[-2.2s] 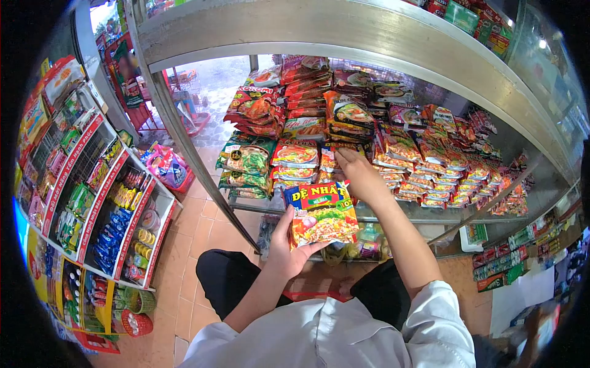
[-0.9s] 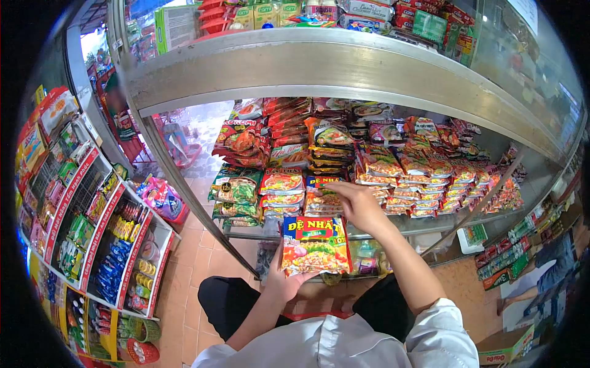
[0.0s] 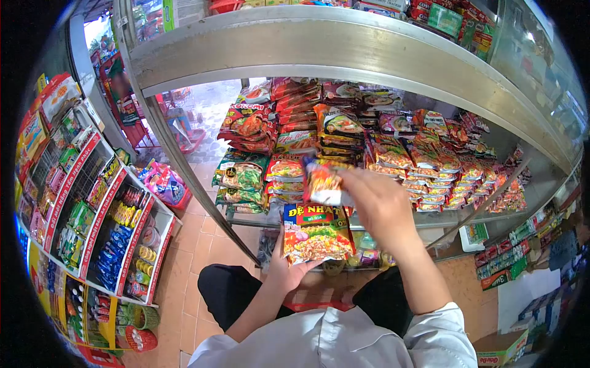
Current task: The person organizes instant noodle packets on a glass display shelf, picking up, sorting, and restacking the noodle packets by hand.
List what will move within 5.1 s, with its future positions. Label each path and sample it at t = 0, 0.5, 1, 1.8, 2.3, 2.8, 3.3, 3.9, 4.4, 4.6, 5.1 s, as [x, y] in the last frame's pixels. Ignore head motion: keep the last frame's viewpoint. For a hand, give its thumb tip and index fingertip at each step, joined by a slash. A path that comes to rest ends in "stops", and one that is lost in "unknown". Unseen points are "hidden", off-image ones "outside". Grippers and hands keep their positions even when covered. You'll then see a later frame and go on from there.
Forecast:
Đệ Nhất instant noodle packet: [329, 183] [326, 222] [329, 217] [330, 205] [328, 219] [335, 197] [336, 206] [343, 203] [327, 204] [329, 206] [339, 173]
left hand: [281, 228]/[306, 222] [288, 228]/[313, 218] [286, 214]/[308, 207] [284, 209]/[297, 190] [290, 215]/[307, 206] [287, 201]/[302, 184] [295, 199]/[308, 188] [306, 201]/[301, 184] [288, 218]/[289, 196] [289, 213]/[291, 192] [299, 173]/[315, 162]
right hand: [355, 194]/[348, 172] [382, 209]/[372, 183] [367, 205]/[340, 203] [376, 193]/[349, 187] [363, 206]/[344, 203] [377, 187]/[355, 177] [376, 202]/[353, 194] [384, 192]/[359, 185] [361, 181]/[337, 184] [368, 191]/[344, 187] [375, 161]/[352, 156]

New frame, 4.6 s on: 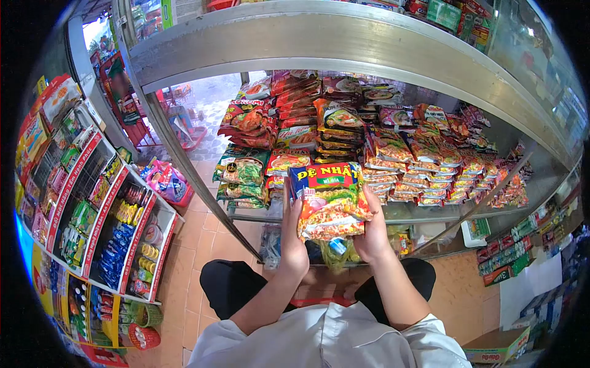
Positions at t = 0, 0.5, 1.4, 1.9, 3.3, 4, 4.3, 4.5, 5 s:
Đệ Nhất instant noodle packet: [329, 200] [338, 166] [337, 154] [337, 159] [339, 145] [337, 148] [335, 148] [331, 158] [320, 217]
left hand: [289, 206]/[291, 186] [299, 167]/[315, 156] [306, 149]/[316, 147] [305, 156]/[306, 152] [308, 150]/[309, 146] [315, 204]/[328, 198] [305, 203]/[330, 203] [295, 200]/[328, 203] [297, 206]/[323, 202]
right hand: [368, 184]/[343, 180] [374, 154]/[352, 150] [364, 148]/[347, 148] [371, 159]/[363, 161] [323, 193]/[339, 170] [336, 158]/[338, 136] [340, 158]/[339, 144] [342, 176]/[337, 162] [333, 224]/[334, 212]

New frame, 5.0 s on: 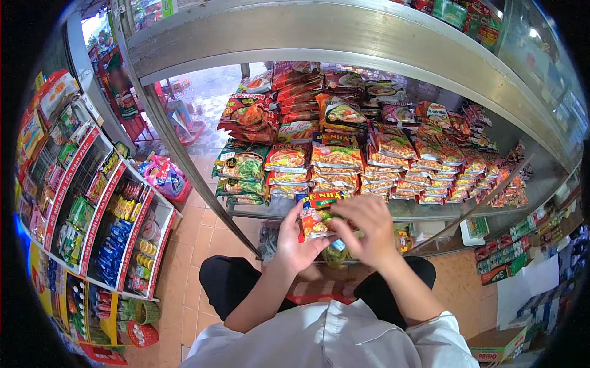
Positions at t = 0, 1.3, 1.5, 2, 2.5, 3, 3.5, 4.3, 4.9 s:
Đệ Nhất instant noodle packet: hidden [335, 159] [331, 165] [334, 161] [330, 207] [331, 218] [330, 219] hidden hidden
Đệ Nhất instant noodle packet: [336, 154] [322, 219] [331, 218] [330, 215] hidden hidden hidden hidden hidden
Đệ Nhất instant noodle packet: [393, 142] [393, 142] [393, 142] [393, 142] [393, 142] [393, 142] [392, 142] [340, 208] [341, 217]
right hand: [337, 222]/[338, 210] [335, 217]/[332, 195] [341, 165]/[339, 155] [341, 158]/[335, 152] [347, 229]/[335, 209] [338, 248]/[332, 227] [388, 161]/[387, 141] [348, 248]/[342, 225] [376, 241]/[379, 198]

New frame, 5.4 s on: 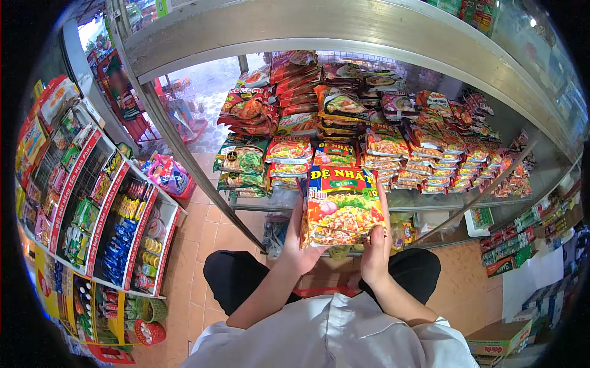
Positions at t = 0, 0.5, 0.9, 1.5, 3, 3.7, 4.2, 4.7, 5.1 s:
Đệ Nhất instant noodle packet: [344, 204] [345, 204] [342, 209] [341, 129] [338, 123] [367, 130] [390, 132] stops
left hand: [296, 203]/[326, 193] [298, 208]/[313, 196] [296, 213]/[293, 190] [303, 135]/[318, 125] [333, 124]/[321, 112] [352, 161]/[336, 128] [355, 171]/[349, 142] [275, 172]/[249, 92] [223, 160]/[204, 81]
right hand: [382, 227]/[379, 184] [383, 224]/[381, 188] [380, 230]/[378, 192] [372, 141]/[369, 121] [361, 149]/[369, 124] [378, 150]/[380, 133] [401, 151]/[399, 135] [395, 160]/[402, 143] [398, 164]/[408, 148]

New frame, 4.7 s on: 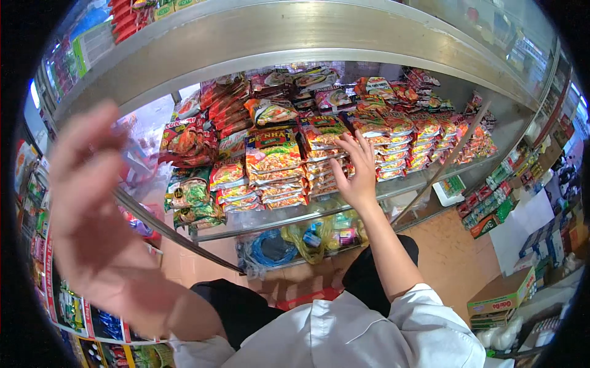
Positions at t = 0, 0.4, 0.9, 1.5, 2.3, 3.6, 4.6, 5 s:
left hand: [140, 252]/[123, 169] [103, 253]/[88, 173] [106, 260]/[87, 175] [288, 317]/[225, 206] [90, 294]/[64, 212] [81, 274]/[67, 198] [66, 236]/[66, 162] [41, 178]/[55, 122]
right hand: [334, 160]/[337, 141] [338, 164]/[345, 145] [341, 163]/[346, 145] [343, 165]/[349, 148] [331, 170]/[335, 150] [277, 198]/[273, 161] stops

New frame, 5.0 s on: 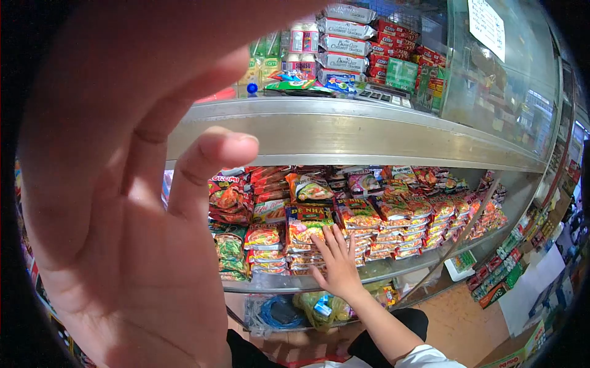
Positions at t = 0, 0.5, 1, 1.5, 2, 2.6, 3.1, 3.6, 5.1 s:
left hand: [227, 217]/[208, 164] [240, 220]/[222, 167] [242, 283]/[227, 223] [263, 292]/[246, 235] [256, 306]/[244, 247] [284, 290]/[268, 239] [285, 281]/[274, 237] [276, 281]/[271, 239] outside
right hand: [314, 266]/[316, 235] [314, 267]/[315, 236] [317, 266]/[321, 234] outside outside outside outside outside [311, 237]/[311, 222]

